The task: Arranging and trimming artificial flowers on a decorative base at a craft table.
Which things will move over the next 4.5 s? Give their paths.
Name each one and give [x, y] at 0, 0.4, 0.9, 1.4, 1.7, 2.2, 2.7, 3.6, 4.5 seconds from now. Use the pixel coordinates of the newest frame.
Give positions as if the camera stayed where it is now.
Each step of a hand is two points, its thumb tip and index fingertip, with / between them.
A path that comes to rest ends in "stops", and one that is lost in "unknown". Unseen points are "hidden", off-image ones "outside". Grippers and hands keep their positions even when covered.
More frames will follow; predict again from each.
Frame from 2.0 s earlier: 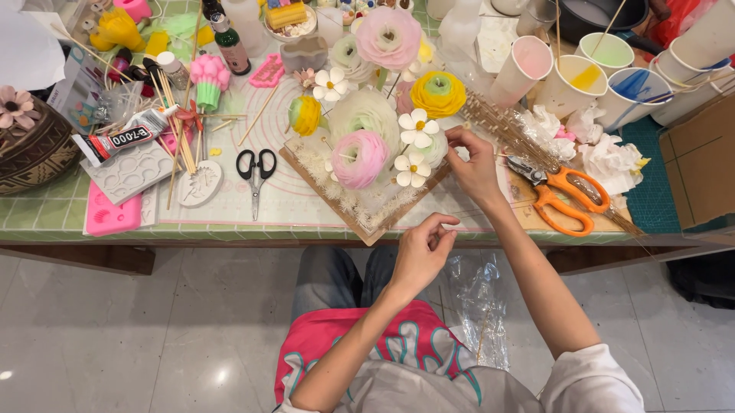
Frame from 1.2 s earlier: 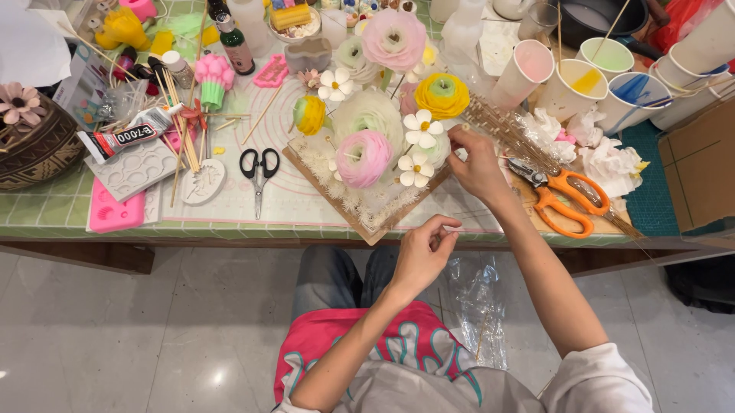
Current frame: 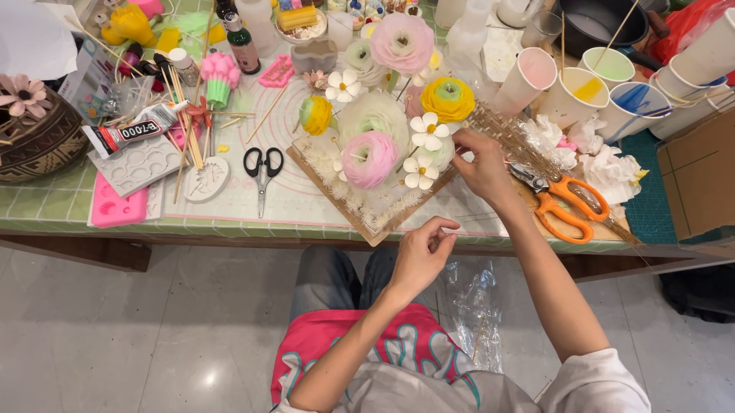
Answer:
square wooden base with artificial flower arrangement: [377, 158] [377, 158] [377, 158] [377, 158] [377, 158] [377, 158] [385, 151] [411, 133] [409, 133]
left hand: [454, 237]/[455, 227] [452, 236]/[453, 227] [443, 235]/[446, 224] [436, 235]/[438, 226] [435, 235]/[438, 226] [289, 173]/[272, 151] [304, 158]/[292, 117] [323, 194]/[322, 164] [319, 197]/[320, 171]
right hand: [448, 152]/[447, 141] [451, 152]/[449, 141] [454, 149]/[451, 136] [455, 149]/[452, 136] [455, 151]/[452, 137] [472, 189]/[482, 163] [457, 188]/[476, 159] [481, 121]/[475, 117] [560, 182]/[567, 161]

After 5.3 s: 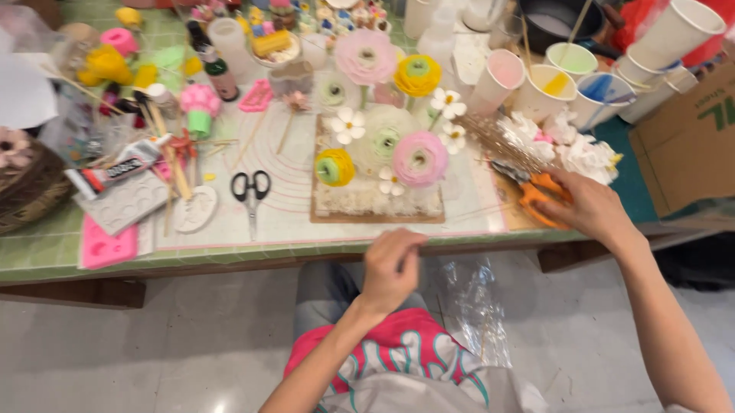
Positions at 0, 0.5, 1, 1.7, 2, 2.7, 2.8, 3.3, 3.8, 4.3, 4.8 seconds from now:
orange-handled shears: [535, 189] [583, 179] [595, 156] [716, 205] [693, 193] [600, 154] [573, 162] [571, 182] [483, 260] [469, 261] [456, 327]
bunch of dried flowers in clear wrap: [511, 147] [511, 147] [520, 126] [619, 114] [582, 114] [532, 92] [521, 99] [511, 166] [517, 180] stops
thin dried flower sprig: hidden hidden hidden hidden hidden hidden hidden [303, 118] [338, 146] [416, 243] [414, 247]
left hand: [408, 247]/[417, 240] [486, 188]/[490, 166] [490, 185]/[497, 168] [554, 15]/[527, 14] [529, 28]/[519, 9] [9, 64]/[25, 74] outside [303, 152]/[294, 115] [342, 177]/[336, 144] [404, 247]/[410, 237] [400, 245]/[405, 238]
right hand: [537, 205]/[547, 172] [563, 188]/[586, 161] [588, 164]/[598, 146] [679, 204]/[707, 192] [660, 197]/[685, 184] [601, 166]/[610, 150] [574, 165]/[584, 149] [536, 190]/[544, 174] [454, 265]/[460, 250] [446, 271]/[450, 253] [470, 305]/[435, 328]

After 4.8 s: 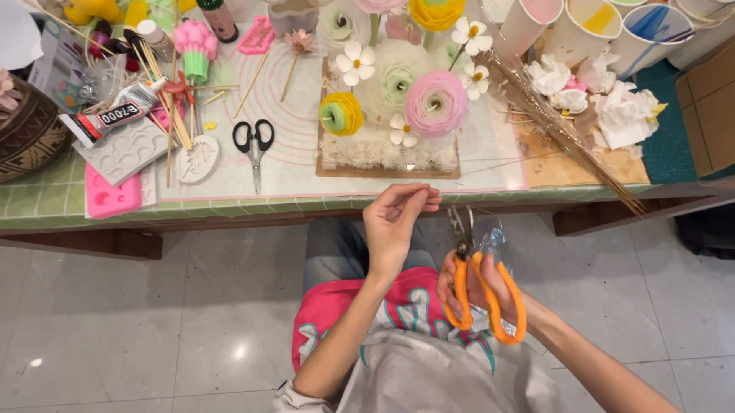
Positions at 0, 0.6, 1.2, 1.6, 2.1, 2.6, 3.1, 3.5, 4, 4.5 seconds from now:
orange-handled shears: [477, 279] [504, 254] [539, 223] [411, 254] [328, 222] [386, 248] [409, 255] stops
thin dried flower sprig: [436, 195] [281, 56] [346, 64] [295, 82] [300, 156] [327, 25] [327, 32] [323, 36] [325, 48] [332, 58]
left hand: [422, 193]/[427, 186] [272, 60]/[276, 53] [344, 66]/[342, 60] [284, 81]/[285, 76] [297, 160]/[295, 156] [319, 28]/[323, 25] [340, 41]/[344, 28] [338, 47]/[345, 33] [328, 49]/[334, 42] [335, 58]/[340, 50]
right hand: [495, 256]/[454, 279] [513, 232]/[490, 250] [558, 201]/[525, 216] [415, 236]/[394, 248] [325, 196]/[315, 220] [380, 228]/[373, 249] [395, 240]/[393, 257] stops

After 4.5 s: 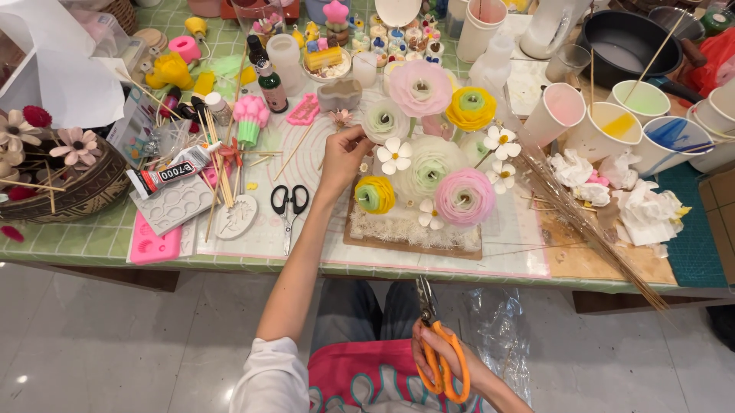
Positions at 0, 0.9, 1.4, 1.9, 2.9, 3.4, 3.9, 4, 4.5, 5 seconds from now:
square wooden base with artificial flower arrangement: [417, 184] [417, 184] [417, 184] [426, 181] [394, 196] stops
orange-handled shears: [438, 343] [575, 237] [571, 232] stops
thin dried flower sprig: [372, 140] [369, 116] [377, 121] [353, 140] [367, 150] [357, 136] [347, 144] [340, 148] [344, 149] [336, 161]
left hand: [375, 140]/[380, 134] [362, 111]/[363, 111] [377, 117]/[376, 117] [348, 138]/[349, 138] [363, 160]/[362, 149] [355, 149]/[352, 132] [348, 166]/[349, 157] [349, 168]/[351, 158] [351, 172]/[354, 163] [377, 179]/[366, 156]
right hand: [423, 328]/[420, 344] [560, 245]/[591, 218] [494, 262]/[504, 231] [494, 227]/[500, 212] unknown

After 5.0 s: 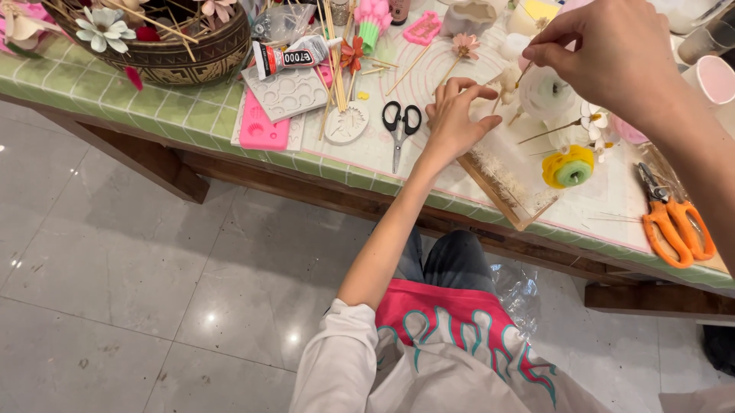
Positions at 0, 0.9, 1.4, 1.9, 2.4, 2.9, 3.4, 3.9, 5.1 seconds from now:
thin dried flower sprig: [511, 80] [511, 82] [511, 76] [511, 76] [514, 80] [519, 74] [517, 78] [514, 82] [486, 105]
left hand: [498, 123]/[493, 97] [509, 116]/[499, 101] [512, 113]/[500, 98] [514, 112]/[514, 102] [510, 120]/[501, 112] [507, 120]/[499, 109] [505, 123]/[499, 111] [506, 123]/[502, 111] [493, 131]/[488, 115]
right hand: [538, 51]/[538, 49] [532, 45]/[540, 47] [534, 33]/[545, 34] [530, 37]/[547, 32] [544, 48]/[557, 43] [541, 49]/[550, 45] [541, 55]/[543, 52] [538, 61]/[545, 46] [717, 197]/[717, 175]

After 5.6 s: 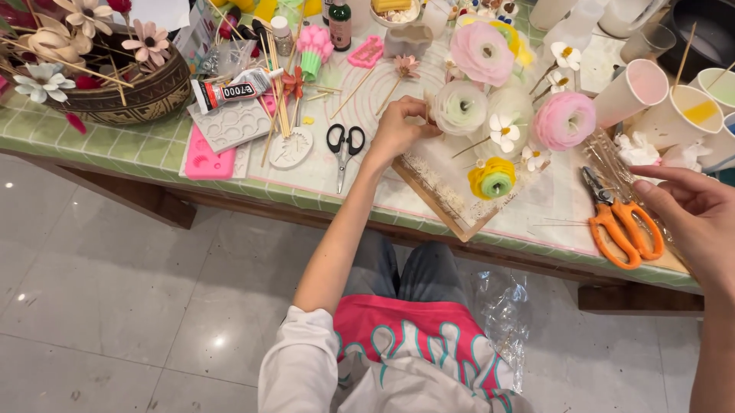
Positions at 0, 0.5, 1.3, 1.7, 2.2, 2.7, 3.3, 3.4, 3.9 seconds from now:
square wooden base with artificial flower arrangement: [478, 149] [478, 149] [478, 149] [478, 149] [485, 144] [489, 135] [490, 125] [486, 125] [478, 125]
left hand: [437, 133]/[436, 121] [440, 129]/[434, 120] [438, 131]/[431, 124] [432, 138]/[425, 108] [427, 183]/[396, 145] [408, 146]/[395, 113] [408, 119]/[401, 92] [405, 119]/[401, 98] [395, 134]/[396, 120]
right hand: [639, 185]/[634, 168] [629, 187]/[627, 169] [619, 191]/[612, 175] [559, 196]/[569, 170] [555, 180]/[555, 154] [553, 198]/[550, 176] [548, 221]/[545, 194] [544, 225]/[538, 198] [636, 220]/[659, 192]

